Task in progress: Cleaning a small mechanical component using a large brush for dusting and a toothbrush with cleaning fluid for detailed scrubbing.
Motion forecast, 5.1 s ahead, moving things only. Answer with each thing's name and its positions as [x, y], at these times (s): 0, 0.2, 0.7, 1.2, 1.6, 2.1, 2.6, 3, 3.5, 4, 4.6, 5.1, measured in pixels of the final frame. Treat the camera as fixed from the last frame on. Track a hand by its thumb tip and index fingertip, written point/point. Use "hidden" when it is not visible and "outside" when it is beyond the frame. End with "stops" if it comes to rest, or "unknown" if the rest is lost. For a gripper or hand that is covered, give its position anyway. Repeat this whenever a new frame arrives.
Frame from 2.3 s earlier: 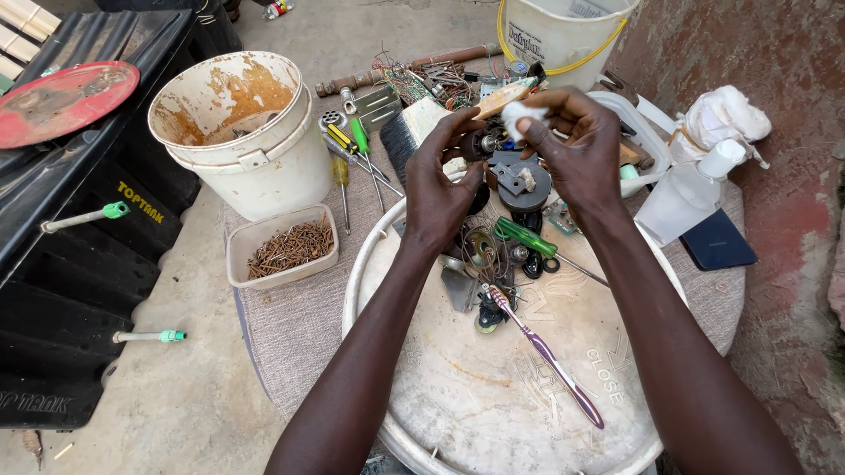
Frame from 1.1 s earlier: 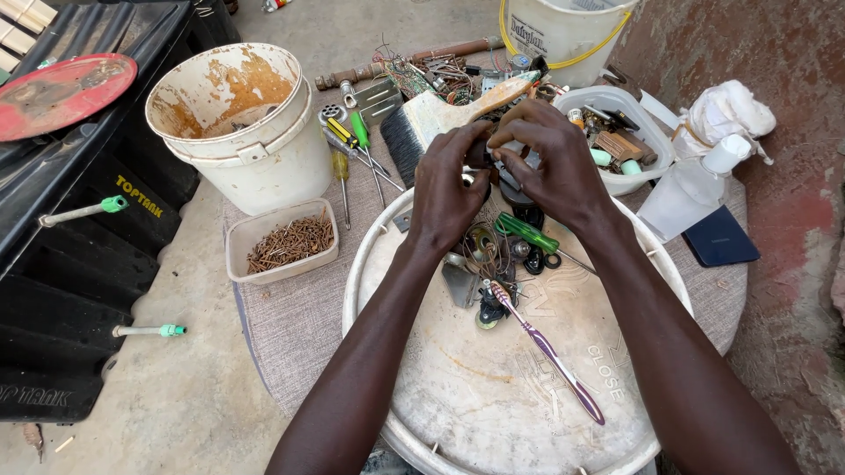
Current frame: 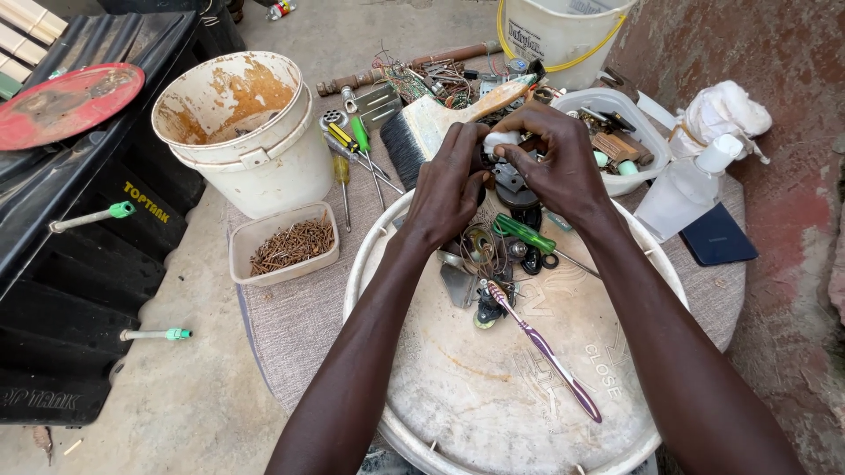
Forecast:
small dark cylindrical component with metal shaft: [481, 149] [481, 146] [478, 139] [479, 135] [485, 135] [476, 124] [479, 130] [471, 131] [464, 136] [467, 138] [459, 132] [463, 124]
white cotton wad: [500, 142] [501, 138] [499, 135] [535, 108] [526, 113] [509, 130] [507, 139] [537, 117] [493, 138] [504, 133] [491, 130] [489, 139]
left hand: [486, 173]/[493, 133] [485, 163]/[494, 125] [490, 155]/[483, 110] [485, 158]/[475, 125] [490, 154]/[482, 124] [485, 146]/[481, 105] [486, 149]/[488, 109] [469, 141]/[480, 112] [472, 139]/[463, 118] [448, 128]/[479, 122] [440, 128]/[465, 123] [456, 127]/[473, 103]
right hand: [495, 142]/[489, 128] [498, 138]/[493, 125] [500, 136]/[492, 134] [530, 118]/[544, 95] [518, 120]/[519, 100] [504, 131]/[501, 116] [496, 137]/[494, 119] [529, 112]/[531, 102] [489, 139]/[491, 123] [495, 135]/[497, 119] [481, 139]/[488, 113] [473, 145]/[478, 141]

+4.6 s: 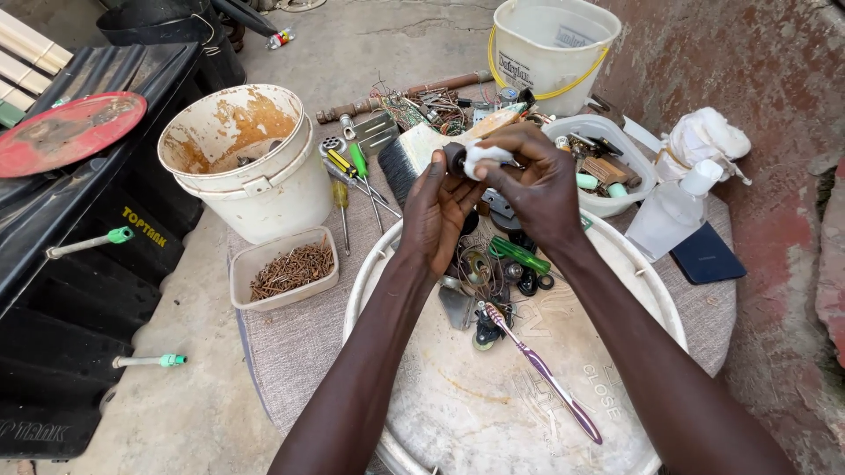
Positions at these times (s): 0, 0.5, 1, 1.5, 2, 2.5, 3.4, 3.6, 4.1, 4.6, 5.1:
small dark cylindrical component with metal shaft: [454, 160] [457, 152] [454, 161] [476, 163] [454, 179] [441, 176] [466, 163] [477, 168] [490, 176] [476, 172] [474, 179]
white cotton wad: [485, 158] [485, 166] [477, 160] [507, 142] [491, 156] [639, 214] [580, 234] [559, 203] [532, 169] [522, 170] [501, 180]
left hand: [436, 157]/[460, 151] [451, 156]/[467, 133] [459, 158]/[461, 137] [473, 164]/[484, 140] [421, 153]/[474, 165] [416, 155]/[457, 177] [457, 181]/[475, 142] [473, 190]/[466, 133] [480, 183]/[487, 149] [464, 168]/[474, 169] [466, 169]/[478, 176]
right hand: [475, 167]/[480, 143] [467, 172]/[472, 168] [470, 163]/[474, 155] [498, 143]/[500, 143] [480, 160]/[481, 155] [614, 233]/[612, 225] [558, 235]/[533, 223] [546, 235]/[534, 208] [515, 187]/[517, 166] [498, 182]/[498, 161] [481, 200]/[470, 178]

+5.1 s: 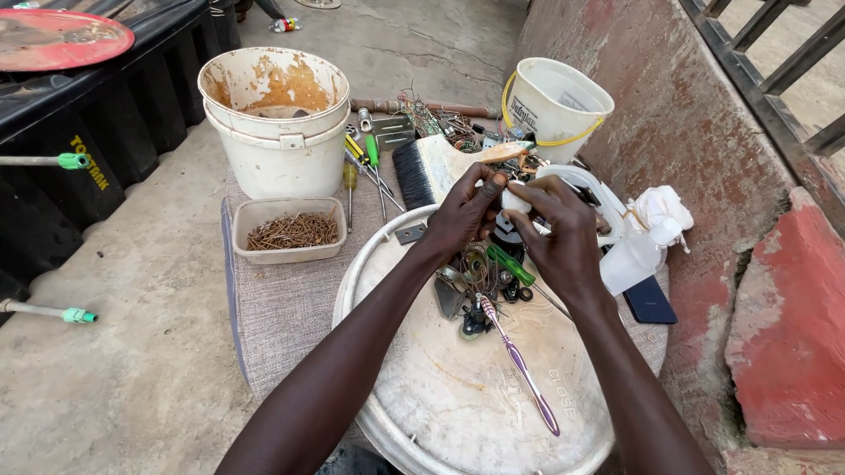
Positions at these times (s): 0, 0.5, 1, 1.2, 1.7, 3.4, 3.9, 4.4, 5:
small dark cylindrical component with metal shaft: [502, 189] [503, 192] [498, 199] [505, 202] [481, 191] [272, 57] [270, 112] hidden hidden
white cotton wad: [515, 199] [512, 205] [504, 213] [507, 218] [576, 256] [589, 291] stops
left hand: [500, 178]/[504, 188] [494, 179]/[504, 169] [492, 181]/[503, 177] [504, 187]/[509, 184] [467, 165]/[501, 195] [280, 80]/[253, 44] [269, 109]/[272, 96] [273, 40]/[288, 26] [417, 165]/[444, 117]
right hand: [510, 205]/[508, 184] [512, 200]/[509, 200] [504, 202]/[509, 203] [510, 212]/[507, 206] [576, 255]/[581, 243] unknown

